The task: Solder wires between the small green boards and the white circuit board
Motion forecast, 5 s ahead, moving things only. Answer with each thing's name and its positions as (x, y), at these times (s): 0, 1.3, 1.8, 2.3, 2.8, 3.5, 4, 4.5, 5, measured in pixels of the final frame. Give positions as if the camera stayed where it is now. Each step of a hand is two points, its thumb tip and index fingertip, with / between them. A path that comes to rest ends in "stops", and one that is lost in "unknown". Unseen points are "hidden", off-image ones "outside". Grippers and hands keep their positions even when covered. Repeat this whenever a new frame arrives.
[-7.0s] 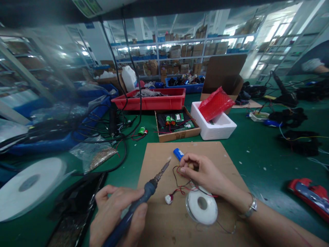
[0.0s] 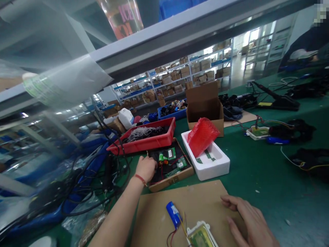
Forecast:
left hand: (159, 168)/(157, 162) outside outside outside outside outside outside outside outside
right hand: (232, 217)/(225, 203) outside outside outside outside outside outside outside (219, 245)/(215, 241)

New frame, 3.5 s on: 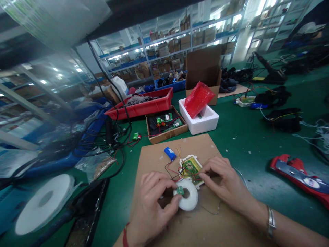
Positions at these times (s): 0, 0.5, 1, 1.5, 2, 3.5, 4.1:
white-cased circuit board with wired battery: (192, 170) (192, 170) (192, 170) (192, 170) (193, 168) (192, 162) (200, 161)
left hand: (177, 194)/(177, 191) (177, 190)/(177, 189) (178, 189)/(178, 188) (173, 186)/(172, 185) (173, 174)/(176, 163) (189, 157)/(186, 159) (195, 159)/(192, 162)
right hand: (201, 173)/(202, 178) (202, 170)/(202, 173) (202, 171)/(201, 171) (203, 158)/(200, 159) (189, 169)/(190, 170) (199, 148)/(202, 151) (196, 162)/(189, 149)

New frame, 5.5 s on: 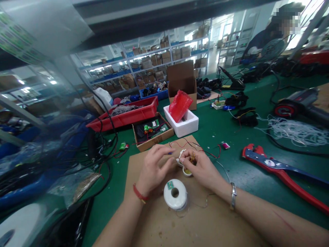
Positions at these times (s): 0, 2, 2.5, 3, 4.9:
right hand: (180, 158)/(181, 163) (187, 176)/(188, 180) (186, 179)/(187, 178) (186, 181)/(188, 175) (186, 177)/(187, 177)

